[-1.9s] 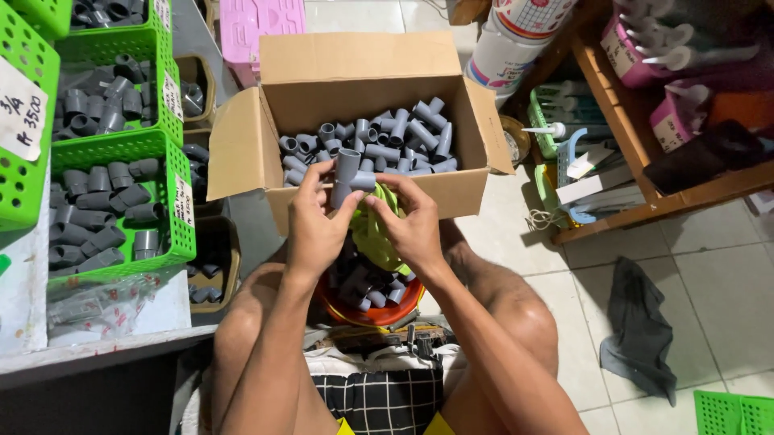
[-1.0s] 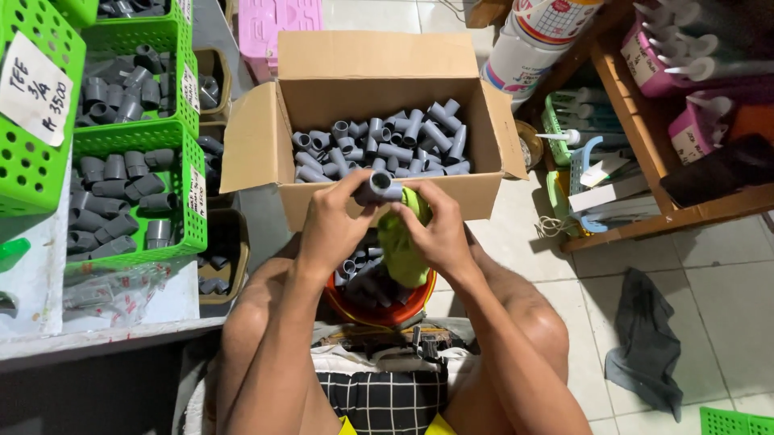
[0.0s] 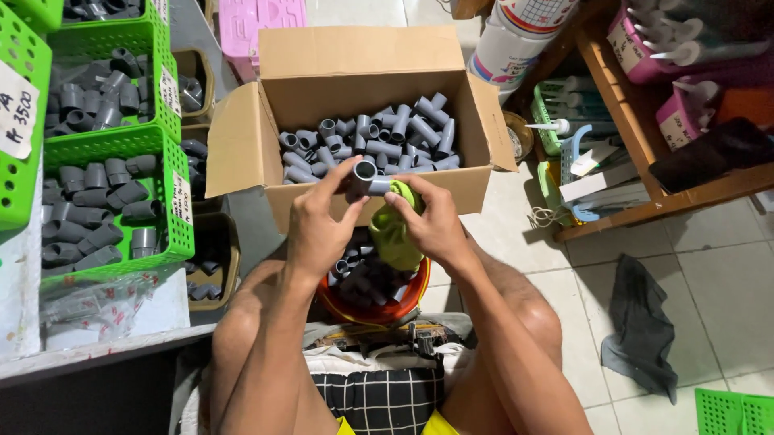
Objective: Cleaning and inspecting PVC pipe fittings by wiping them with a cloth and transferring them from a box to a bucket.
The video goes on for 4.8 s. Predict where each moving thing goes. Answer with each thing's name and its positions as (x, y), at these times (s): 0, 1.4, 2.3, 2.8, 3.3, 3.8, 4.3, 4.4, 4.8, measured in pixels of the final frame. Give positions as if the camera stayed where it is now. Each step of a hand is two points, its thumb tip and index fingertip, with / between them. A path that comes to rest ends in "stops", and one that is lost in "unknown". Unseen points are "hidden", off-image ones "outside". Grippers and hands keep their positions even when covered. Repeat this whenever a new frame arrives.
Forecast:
lime green cloth: (395, 232) (519, 178) (403, 215) (377, 203) (402, 200) (442, 186) (466, 165) (467, 165) (465, 171)
left hand: (365, 199)/(362, 155) (369, 266)/(383, 245) (398, 222)/(384, 229) (374, 208)/(374, 208) (407, 212)/(405, 196) (388, 139)/(385, 112) (367, 156)/(384, 132) (367, 155)/(377, 147) (377, 144)/(377, 117)
right hand: (390, 196)/(384, 180) (552, 135)/(550, 137) (563, 145)/(578, 122) (620, 185)/(657, 154) (417, 224)/(423, 155) (452, 152)/(457, 171) (477, 143)/(468, 150) (472, 153)/(476, 141) (479, 145)/(482, 132)

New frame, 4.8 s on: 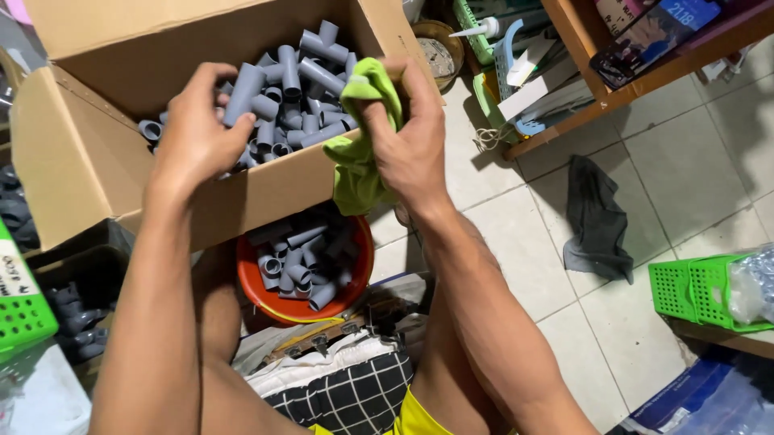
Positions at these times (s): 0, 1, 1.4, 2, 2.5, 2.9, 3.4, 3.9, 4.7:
lime green cloth: (360, 139) (265, 159) (248, 191) (314, 226) (287, 235) (296, 243) (280, 250) (267, 263) (267, 278)
gray PVC tee fitting: (248, 97) (152, 179) (175, 176) (227, 200) (237, 184) (232, 181) (216, 187) (189, 208) (205, 233)
left hand: (247, 117)/(236, 77) (169, 192)/(138, 174) (201, 198)/(157, 181) (252, 209)/(233, 192) (256, 206)/(242, 178) (255, 208)/(227, 179) (242, 217)/(217, 180) (232, 239)/(193, 205) (253, 271)/(199, 184)
right hand: (368, 99)/(367, 79) (278, 70)/(268, 66) (253, 132)/(254, 134) (322, 157)/(324, 159) (280, 178)/(281, 129) (298, 175)/(287, 142) (287, 185)/(270, 165) (262, 197)/(256, 177) (252, 215)/(233, 203)

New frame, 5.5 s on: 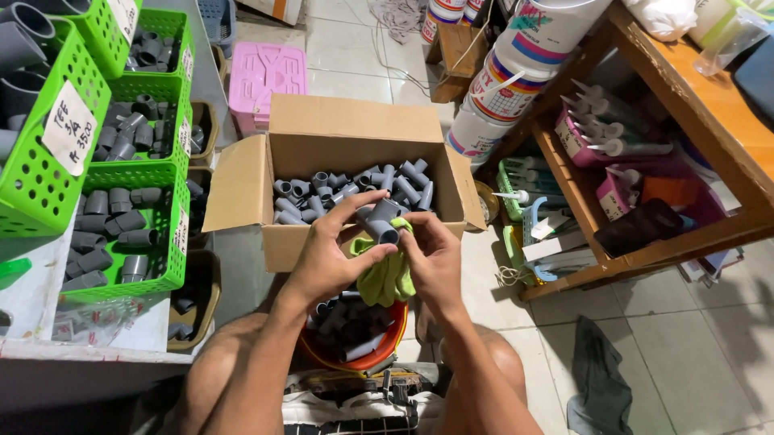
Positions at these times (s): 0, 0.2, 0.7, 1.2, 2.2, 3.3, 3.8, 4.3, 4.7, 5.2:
left hand: (396, 248)/(389, 189) (386, 234)/(364, 188) (404, 245)/(392, 200) (402, 239)/(391, 194) (390, 246)/(387, 198) (392, 235)/(383, 185) (392, 242)/(388, 190) stops

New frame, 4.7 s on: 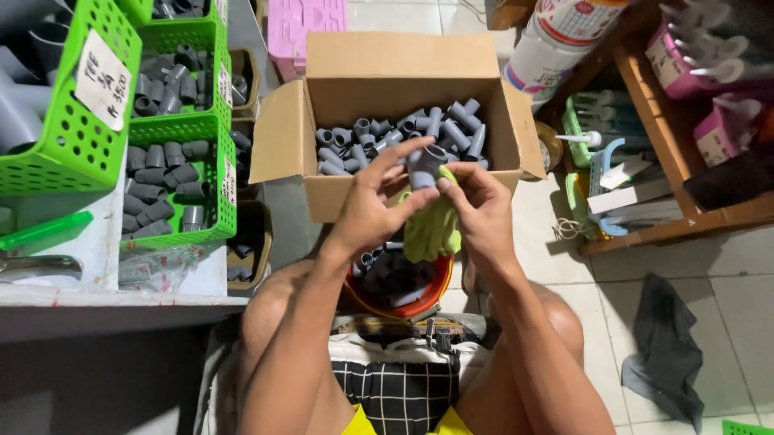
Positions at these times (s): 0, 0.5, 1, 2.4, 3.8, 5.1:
gray PVC tee fitting: (426, 166) (425, 167) (424, 165) (418, 164) (437, 177) (433, 169)

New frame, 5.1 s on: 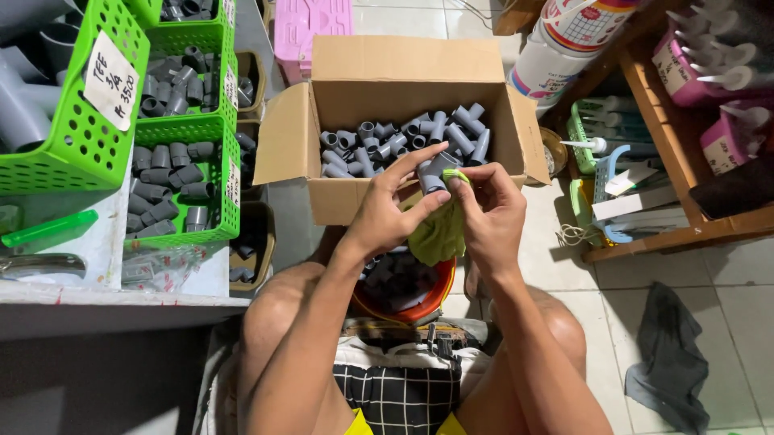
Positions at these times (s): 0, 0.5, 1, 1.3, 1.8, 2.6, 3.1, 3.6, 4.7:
gray PVC tee fitting: (437, 173) (451, 193) (445, 187) (442, 184) (450, 191) (435, 171) (436, 174) (437, 172) (433, 180)
left hand: (451, 197)/(446, 143) (461, 221)/(469, 164) (462, 216)/(460, 161) (458, 212)/(455, 154) (466, 220)/(466, 164) (448, 197)/(441, 142) (447, 200)/(440, 147) (448, 202)/(442, 147) (448, 205)/(447, 153)

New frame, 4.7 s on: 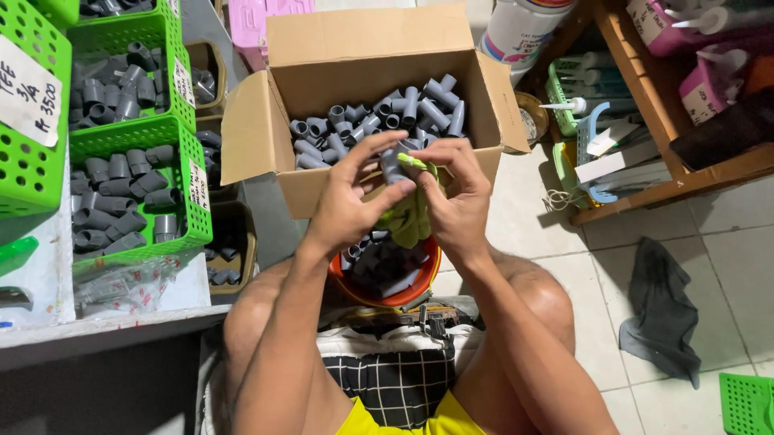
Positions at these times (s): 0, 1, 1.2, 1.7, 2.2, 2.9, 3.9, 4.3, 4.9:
gray PVC tee fitting: (395, 163) (390, 148) (396, 153) (407, 156) (383, 139) (387, 141) (387, 148) (386, 149) (398, 153)
left hand: (414, 188)/(407, 133) (408, 172)/(391, 117) (413, 179)/(395, 127) (421, 187)/(401, 132) (396, 162)/(374, 118) (402, 164)/(373, 123) (406, 166)/(366, 132) (402, 166)/(364, 135) (417, 176)/(377, 140)

